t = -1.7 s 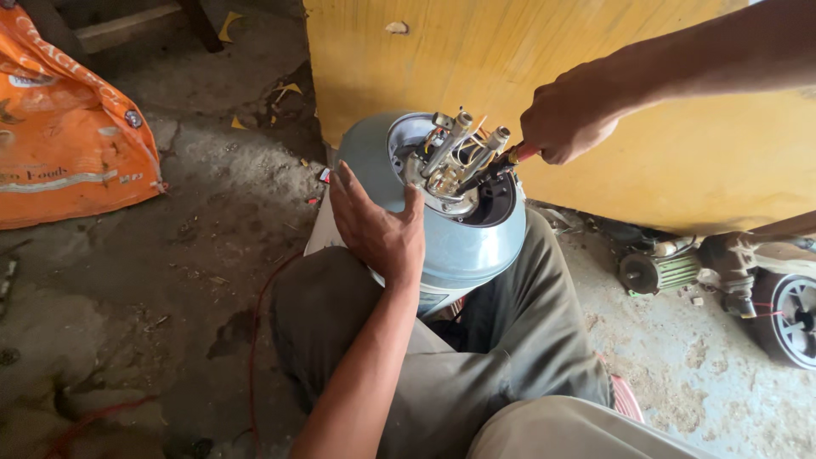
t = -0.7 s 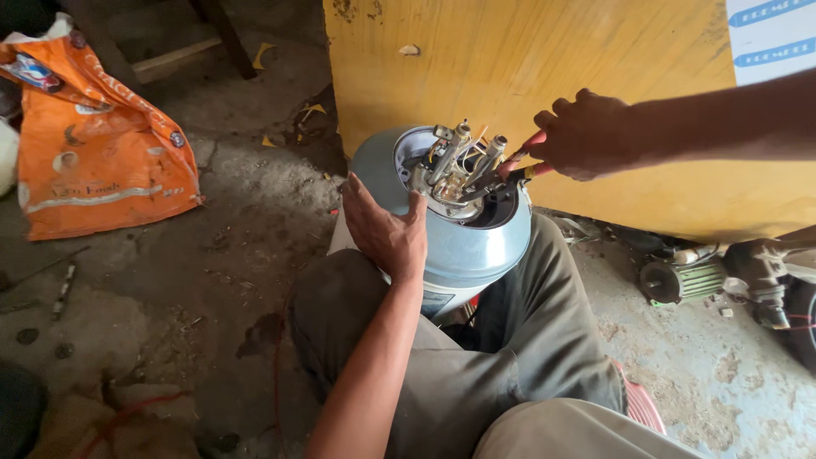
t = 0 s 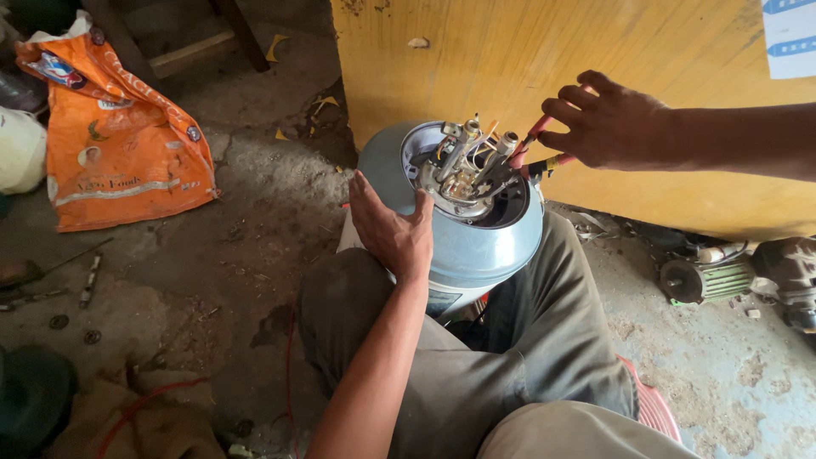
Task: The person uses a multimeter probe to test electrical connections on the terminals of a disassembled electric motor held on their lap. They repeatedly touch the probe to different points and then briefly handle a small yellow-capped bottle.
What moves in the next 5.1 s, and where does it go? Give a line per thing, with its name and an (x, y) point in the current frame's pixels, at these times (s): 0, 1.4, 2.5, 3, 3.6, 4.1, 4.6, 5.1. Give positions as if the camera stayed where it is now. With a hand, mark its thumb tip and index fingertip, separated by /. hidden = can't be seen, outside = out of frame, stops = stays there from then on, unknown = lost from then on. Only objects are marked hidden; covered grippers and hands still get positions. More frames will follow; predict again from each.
blue cylindrical appliance with exposed wiring: (453, 210) (442, 230) (420, 222) (433, 218) (432, 230) stops
red-handled pliers: (525, 163) (653, 252) (659, 331) (636, 338) stops
small yellow-capped bottle: hidden hidden (586, 272) (586, 272) (671, 239) (649, 260) (604, 287) (597, 300)
left hand: (421, 191)/(355, 172) (387, 221)/(320, 216) (398, 258)/(342, 267) (421, 256)/(354, 266) (494, 287)/(431, 273) (659, 266)/(616, 226) (573, 278)/(573, 250) (555, 276)/(591, 290)
right hand: (564, 164)/(547, 134) (657, 275)/(645, 272) (661, 345)/(653, 343) (583, 277)/(588, 257) (668, 245)/(668, 226) (673, 281)/(643, 247) (643, 300)/(616, 265) (637, 306)/(610, 295)

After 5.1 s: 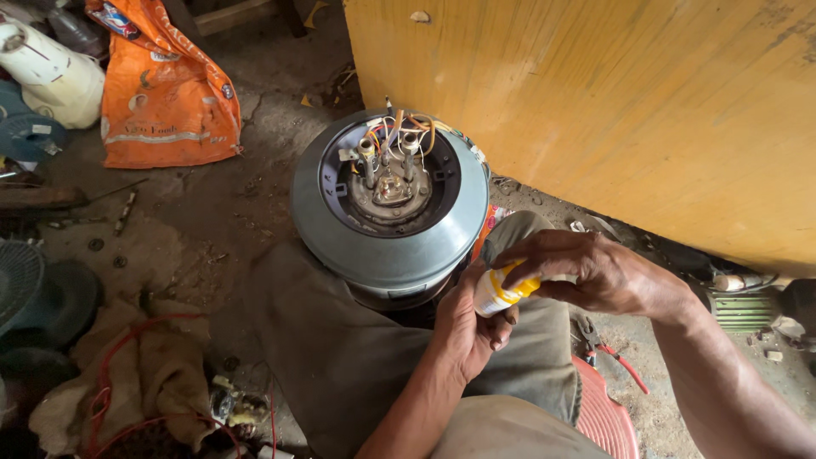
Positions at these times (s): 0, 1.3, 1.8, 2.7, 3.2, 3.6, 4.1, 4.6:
small yellow-capped bottle: (505, 287) (513, 287) (517, 296) (530, 288) (546, 297) (542, 299) (548, 304) (556, 291)
left hand: (472, 258)/(506, 278) (505, 277)/(506, 249) (518, 285)/(511, 251) (550, 305)/(514, 247) (566, 319)/(533, 249) (560, 318)/(531, 249) (566, 327)/(552, 259) (573, 316)/(553, 245)
right hand: (532, 296)/(504, 281) (542, 292)/(544, 260) (536, 271)/(543, 279) (550, 273)/(542, 262) (557, 258)/(548, 268) (554, 257)/(553, 277) (561, 278)/(546, 266) (571, 255)/(561, 264)

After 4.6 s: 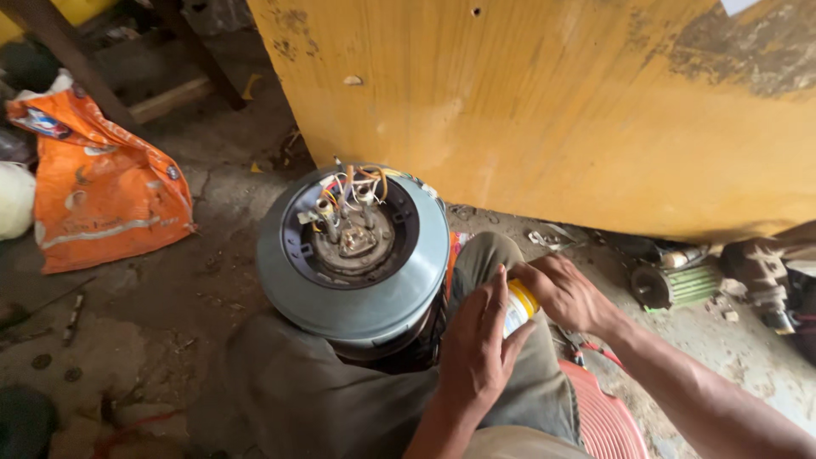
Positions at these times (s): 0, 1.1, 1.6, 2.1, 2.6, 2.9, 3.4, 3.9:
blue cylindrical appliance with exposed wiring: (353, 258) (353, 258) (353, 258) (338, 274) (340, 272) stops
small yellow-capped bottle: (518, 306) outside hidden hidden hidden hidden hidden hidden
right hand: (523, 271)/(519, 280) outside unknown

